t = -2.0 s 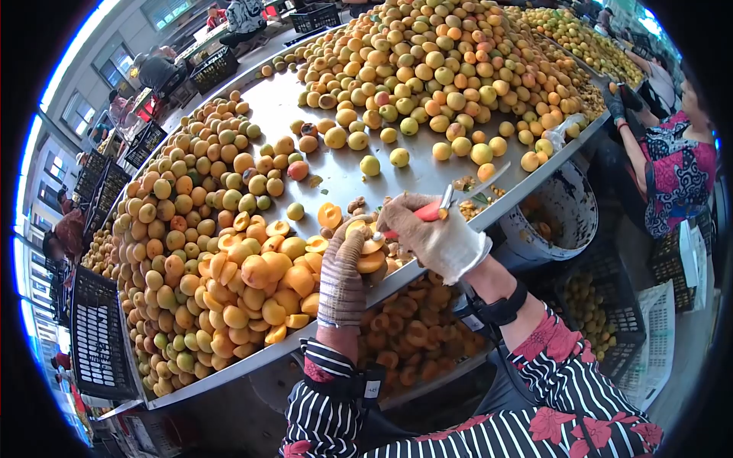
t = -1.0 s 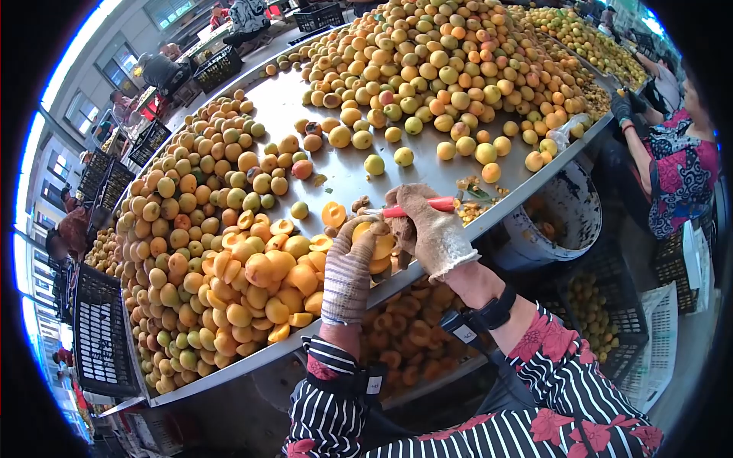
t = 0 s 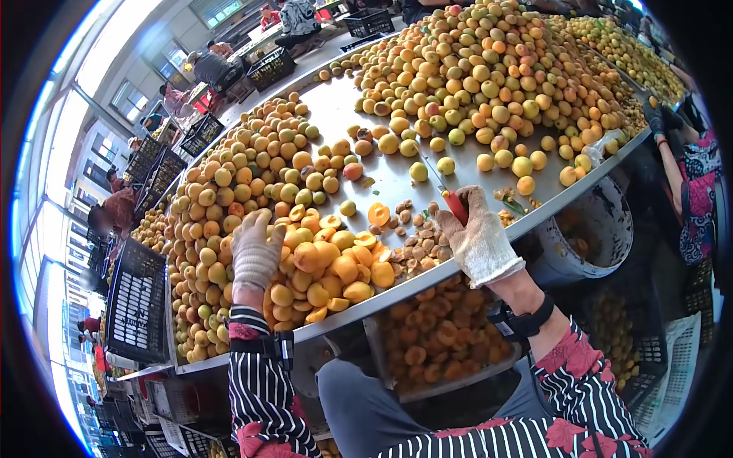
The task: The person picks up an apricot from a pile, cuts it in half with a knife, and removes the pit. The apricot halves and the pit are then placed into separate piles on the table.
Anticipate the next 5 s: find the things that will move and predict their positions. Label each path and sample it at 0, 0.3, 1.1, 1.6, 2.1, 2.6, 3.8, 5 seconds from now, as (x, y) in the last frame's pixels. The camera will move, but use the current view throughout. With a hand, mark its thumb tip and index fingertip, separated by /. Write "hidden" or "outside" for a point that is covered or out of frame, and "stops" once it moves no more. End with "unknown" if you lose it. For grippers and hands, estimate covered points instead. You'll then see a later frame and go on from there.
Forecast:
red-handled knife: (447, 195) (456, 173) (460, 187) (421, 224) (420, 234) (503, 185) (435, 238) (418, 230)
red-blushed apricot: (353, 171) (353, 171) (399, 190) (418, 221) (397, 230) (376, 239) (409, 242) (388, 226)
left hand: (282, 225)/(273, 214) (342, 159)/(337, 159) (384, 170)/(401, 174) (411, 218)/(418, 209) (409, 229)/(414, 231) (366, 226)/(379, 222) (386, 238)/(411, 219) (369, 223)/(387, 210)
right hand: (440, 216)/(453, 208) (454, 190)/(461, 185) (442, 208)/(448, 198) (434, 237)/(435, 218) (425, 235)/(432, 226) (494, 206)/(499, 213) (438, 262)/(442, 250) (415, 245)/(413, 257)

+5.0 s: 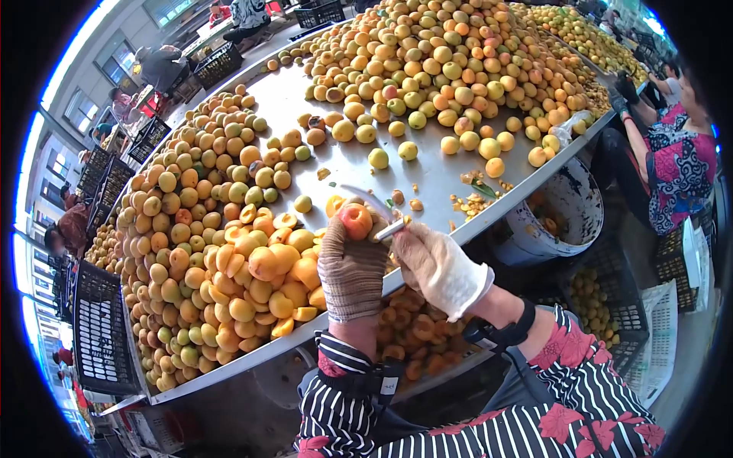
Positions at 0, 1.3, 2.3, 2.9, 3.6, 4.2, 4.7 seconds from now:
red-handled knife: (392, 223) (389, 240) (397, 242) (399, 244) (400, 244) (397, 248) (396, 249)
left hand: (333, 220)/(352, 203) (346, 224)/(364, 202) (368, 233)/(339, 188) (355, 227)/(353, 189) (365, 225)/(345, 184) (387, 232)/(328, 190) (383, 240)/(347, 196)
right hand: (390, 241)/(389, 255) (396, 253)/(405, 245) (403, 260)/(409, 250) (406, 261)/(409, 248) (404, 262)/(414, 255) (405, 262)/(410, 258) (400, 263)/(399, 261)

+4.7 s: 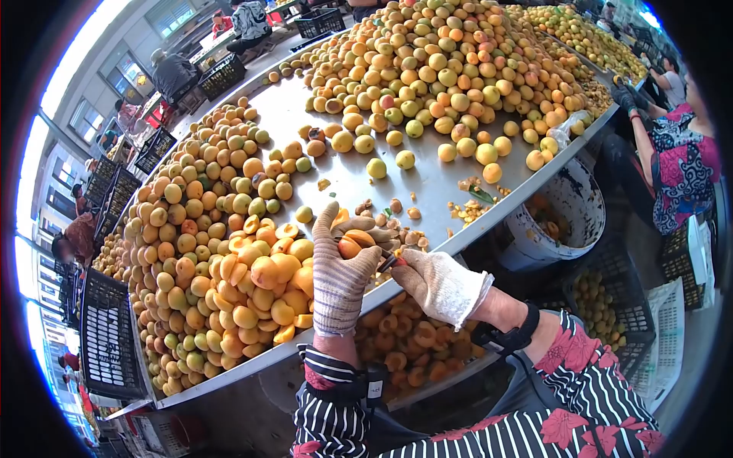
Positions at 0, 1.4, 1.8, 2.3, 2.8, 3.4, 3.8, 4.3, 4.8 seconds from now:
red-handled knife: (389, 258) (384, 209) (384, 216) (362, 240) (374, 238) (428, 177) (441, 181) (458, 161) (445, 183)
red-blushed apricot: (355, 244) hidden hidden hidden hidden (409, 255) (376, 255) hidden hidden
left hand: (376, 249)/(342, 207) (368, 234)/(366, 210) (376, 240)/(378, 222) (360, 244)/(346, 222) (344, 233)/(364, 246) (343, 234)/(350, 240) (328, 239)/(321, 224) (383, 231)/(374, 213) (306, 240)/(300, 230)
right hand: (393, 271)/(393, 269) (376, 225)/(373, 224) (377, 240)/(375, 227) (373, 267)/(373, 239) (372, 261)/(369, 235) (416, 190)/(416, 190) (428, 191)/(434, 184) (447, 175)/(448, 181) (442, 192)/(449, 192)

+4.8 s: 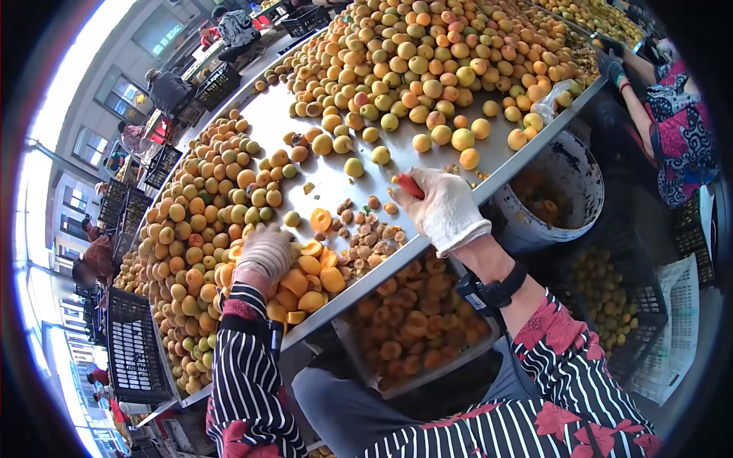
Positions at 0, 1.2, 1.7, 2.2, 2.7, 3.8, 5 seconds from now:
red-handled knife: (402, 181) (391, 187) (404, 164) (416, 153) (376, 187) (355, 216) (352, 229)
yellow apricot: (322, 144) (322, 144) (322, 144) (319, 156) (340, 212) (334, 225) (329, 225)
left hand: (291, 244)/(286, 235) (319, 206)/(316, 193) (322, 161)/(315, 152) (329, 159)/(312, 145) (307, 204)/(341, 192) (320, 222)/(335, 208) (296, 227)/(327, 209)
right hand: (398, 190)/(408, 188) (387, 201)/(396, 192) (397, 177)/(409, 176) (407, 171)/(411, 168) (380, 204)/(374, 206) (362, 237)/(367, 226) (359, 244)/(369, 238)

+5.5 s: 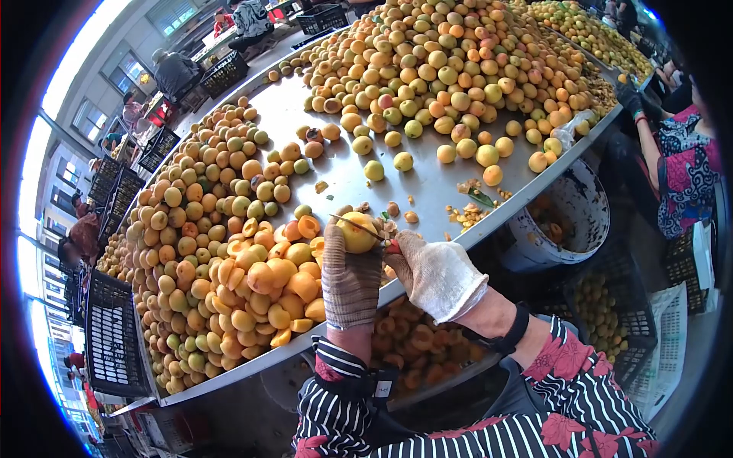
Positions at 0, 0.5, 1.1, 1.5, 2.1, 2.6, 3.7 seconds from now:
red-handled knife: (383, 239) (385, 248) (387, 251) (386, 254) (389, 254) (390, 257) (555, 431)
yellow apricot: (356, 232) (356, 233) (360, 240) (361, 240) (358, 239) (359, 241) outside
left hand: (329, 228)/(348, 211) (350, 229)/(344, 208) (372, 238)/(331, 201) (330, 238)/(342, 206) (328, 237)/(348, 203) (360, 245)/(341, 205) outside/(526, 435)
right hand: (391, 259)/(400, 249) (389, 264)/(392, 253) (394, 266)/(396, 259) (394, 271)/(399, 264) (395, 269)/(400, 264) (393, 273)/(402, 268) outside/(531, 434)

